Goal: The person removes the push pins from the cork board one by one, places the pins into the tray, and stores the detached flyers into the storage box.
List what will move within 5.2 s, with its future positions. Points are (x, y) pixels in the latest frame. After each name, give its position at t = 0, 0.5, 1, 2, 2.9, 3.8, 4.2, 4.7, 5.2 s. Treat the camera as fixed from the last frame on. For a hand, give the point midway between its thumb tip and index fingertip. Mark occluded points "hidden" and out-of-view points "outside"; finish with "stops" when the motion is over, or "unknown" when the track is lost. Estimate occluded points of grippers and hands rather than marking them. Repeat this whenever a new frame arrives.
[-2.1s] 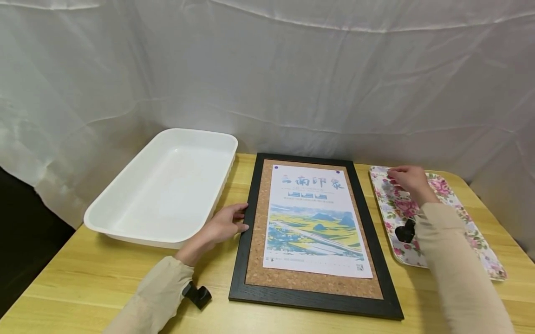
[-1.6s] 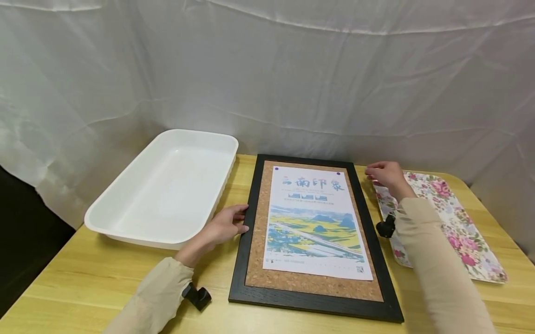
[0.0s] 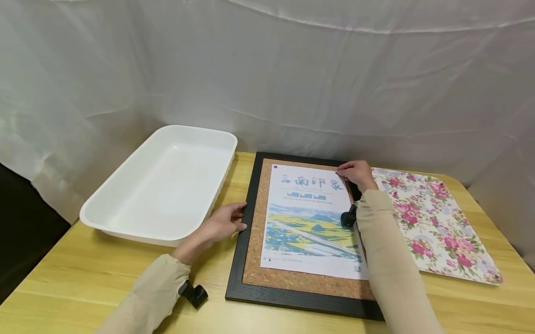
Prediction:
blue push pin: (337, 172) (336, 173) (336, 173) (336, 171) (337, 172) (348, 171) (365, 172) (381, 175) (392, 181)
right hand: (339, 171) (338, 173) (337, 173) (339, 172) (340, 171) (352, 172) (367, 172) (384, 176) (398, 184)

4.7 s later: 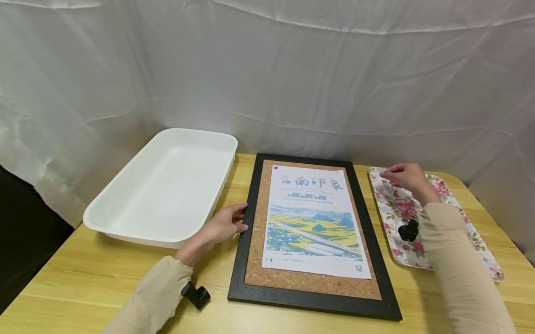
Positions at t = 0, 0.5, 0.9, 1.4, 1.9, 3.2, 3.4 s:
blue push pin: (380, 174) (392, 180) (403, 189) (401, 191) (401, 192) hidden hidden
right hand: (383, 175) (398, 183) (406, 188) stops

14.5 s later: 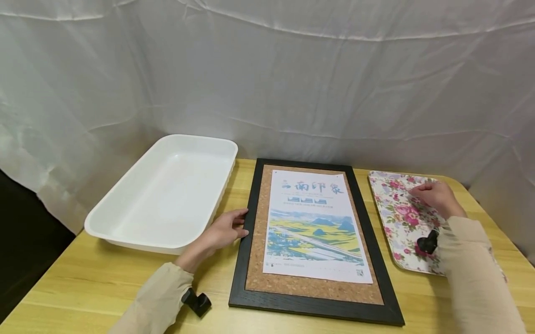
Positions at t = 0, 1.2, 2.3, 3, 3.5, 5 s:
left hand: (249, 219) (249, 220) (252, 218) (271, 234) (275, 242) (271, 242)

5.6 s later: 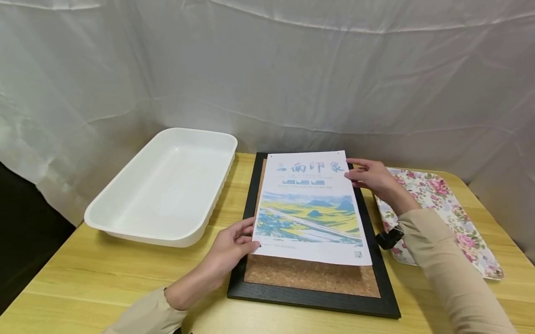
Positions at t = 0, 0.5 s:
left hand: (260, 230) (252, 220)

